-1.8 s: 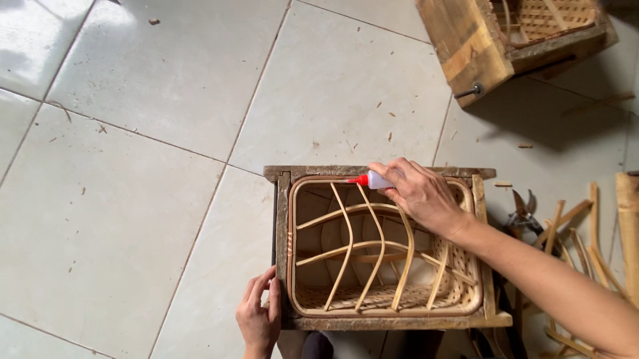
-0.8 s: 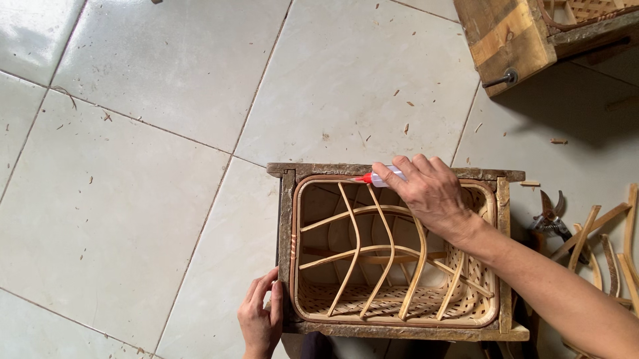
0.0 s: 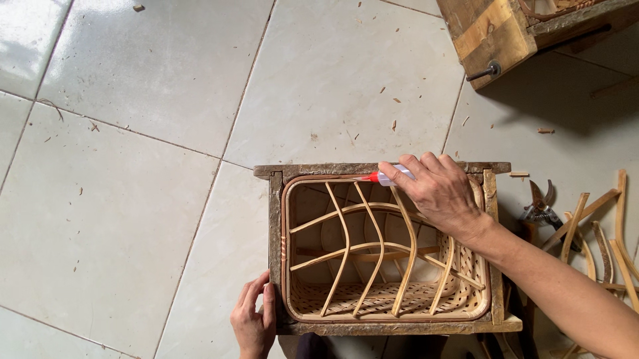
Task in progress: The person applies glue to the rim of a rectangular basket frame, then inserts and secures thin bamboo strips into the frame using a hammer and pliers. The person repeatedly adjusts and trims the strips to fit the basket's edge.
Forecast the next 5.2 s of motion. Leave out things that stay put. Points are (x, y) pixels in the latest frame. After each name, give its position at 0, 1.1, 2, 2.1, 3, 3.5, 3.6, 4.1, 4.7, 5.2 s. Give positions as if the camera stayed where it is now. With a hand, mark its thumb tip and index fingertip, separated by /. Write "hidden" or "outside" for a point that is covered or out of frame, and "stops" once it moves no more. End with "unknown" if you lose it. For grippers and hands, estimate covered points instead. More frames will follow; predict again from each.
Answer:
small glue bottle with red nozzle: (391, 176) (440, 174) (463, 176) (464, 176) (488, 176) (511, 175) (510, 174) (511, 173) (520, 252) (514, 259)
left hand: (268, 283)/(268, 271) (268, 282)/(268, 271) (266, 282)/(264, 273) (265, 282)/(263, 274) (261, 284)/(258, 276) stops
right hand: (410, 174)/(384, 165) (456, 174)/(431, 166) (481, 174)/(453, 167) (480, 176)/(455, 169) (504, 177)/(480, 171) (518, 178)/(501, 169) (516, 178)/(501, 169) (525, 173)/(502, 168) (505, 255)/(525, 236) (501, 262)/(521, 244)

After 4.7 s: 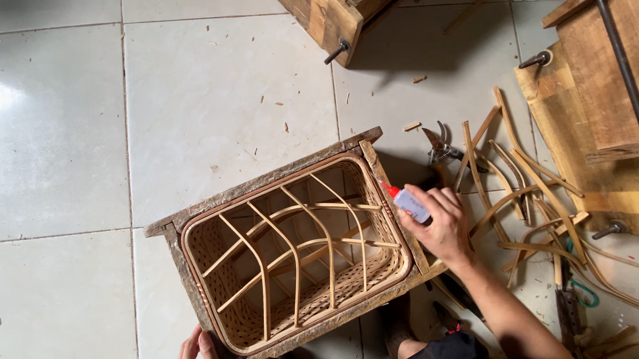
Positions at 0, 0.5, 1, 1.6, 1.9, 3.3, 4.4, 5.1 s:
small glue bottle with red nozzle: (410, 204) (407, 213) (436, 261) (443, 283) (397, 298) (302, 335) (274, 342) outside
left hand: (200, 326)/(199, 320) (199, 330)/(199, 325) (198, 329)/(197, 323) (195, 335)/(194, 326) (194, 335)/(191, 325) (189, 336)/(188, 325) (186, 335)/(183, 325) (185, 335)/(182, 325)
right hand: (400, 212)/(410, 188) (398, 220)/(409, 197) (427, 267)/(435, 245) (429, 294)/(435, 265) (404, 308)/(387, 286) (312, 350)/(285, 323) (280, 357)/(272, 337) outside

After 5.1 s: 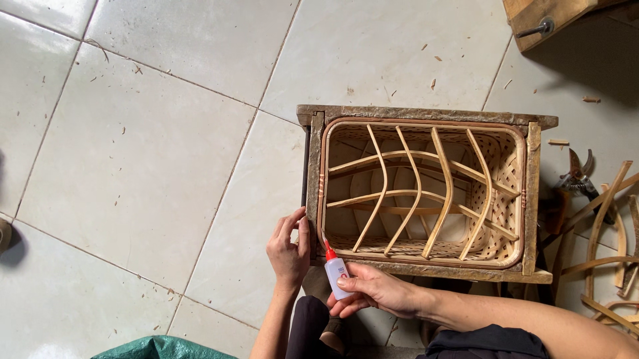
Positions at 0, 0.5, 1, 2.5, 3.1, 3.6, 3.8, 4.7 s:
small glue bottle with red nozzle: (337, 275) (333, 233) (332, 232) (331, 203) (406, 119) (404, 119) (419, 118) (472, 123)
right hand: (342, 276)/(332, 283) (337, 238)/(326, 235) (335, 234)/(323, 238) (334, 201)/(320, 209) (411, 136)/(408, 105) (418, 121)/(405, 107) (437, 119)/(421, 107) (489, 127)/(474, 112)

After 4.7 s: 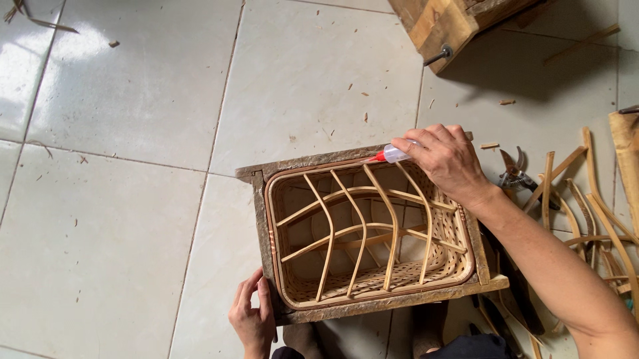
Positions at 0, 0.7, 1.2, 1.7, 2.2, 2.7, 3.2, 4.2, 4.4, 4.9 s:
small glue bottle with red nozzle: (397, 152) (433, 149) (538, 207) (589, 297) (556, 286) (549, 271) (554, 279) (585, 282) stops
wooden mould with basket braced by bamboo strips at the rim: (368, 229) (368, 229) (368, 229) (368, 229) (349, 195) (269, 39) outside stops
wooden mould with open woven basket: (454, 22) (454, 22) (454, 22) (454, 22) (454, 22) (454, 22) (454, 22) outside outside (429, 84)
right hand: (413, 152)/(396, 143) (444, 156)/(430, 140) (520, 215)/(533, 197) (560, 293)/(581, 290) (538, 282)/(551, 279) (530, 264)/(548, 260) (534, 283)/(553, 278) (560, 295)/(592, 301) (498, 300)/(515, 290) (482, 278)/(494, 259)

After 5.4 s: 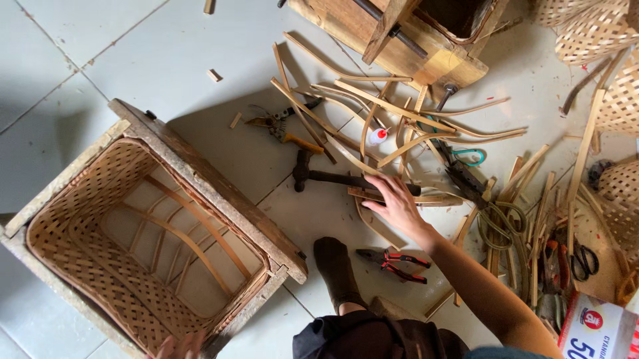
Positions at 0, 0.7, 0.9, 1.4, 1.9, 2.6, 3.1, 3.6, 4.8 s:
wooden mould with open woven basket: (150, 244) (182, 275) (172, 273) stops
knife with long wooden handle: (409, 198) (386, 191) (309, 198) (90, 142) (89, 148) (117, 85) (159, 104) (138, 93) (243, 102)
left hand: (201, 328)/(192, 313) (170, 325)/(166, 307) (74, 279)/(50, 277) (84, 264)/(70, 261) (83, 263)/(65, 266) (88, 239)/(65, 225) (106, 213)/(106, 205) (101, 212)/(101, 207) (104, 208)/(106, 207)
right hand: (366, 203)/(367, 180) (369, 188)/(364, 177) (271, 169)/(264, 171) (74, 202)/(71, 209) (86, 226)/(88, 210) (96, 173)/(105, 157) (127, 172)/(136, 162) (132, 175)/(142, 158) (190, 145)/(188, 132)

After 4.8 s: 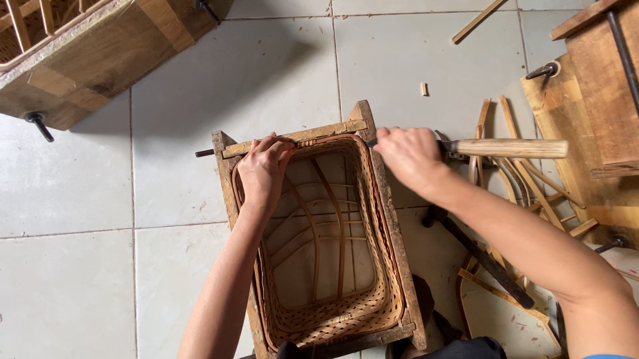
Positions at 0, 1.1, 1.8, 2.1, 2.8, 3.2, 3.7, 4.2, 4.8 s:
knife with long wooden handle: (461, 148) (497, 261) (489, 282) (480, 286) (503, 321) (501, 333) (494, 342) (417, 347) outside
left hand: (289, 146)/(289, 146) (367, 336)/(384, 315) (365, 335)/(377, 318) (365, 336)/(377, 320) (365, 329)/(374, 314) (339, 347)/(347, 326) (325, 343)/(330, 319) outside/(292, 333) (291, 358)/(291, 331)
right hand: (383, 146)/(388, 135) (413, 247)/(398, 232) (419, 317)/(394, 294) (425, 303)/(391, 290) (427, 332)/(393, 311) (410, 340)/(390, 312) (415, 344)/(391, 318) (338, 348)/(325, 323) outside/(323, 324)

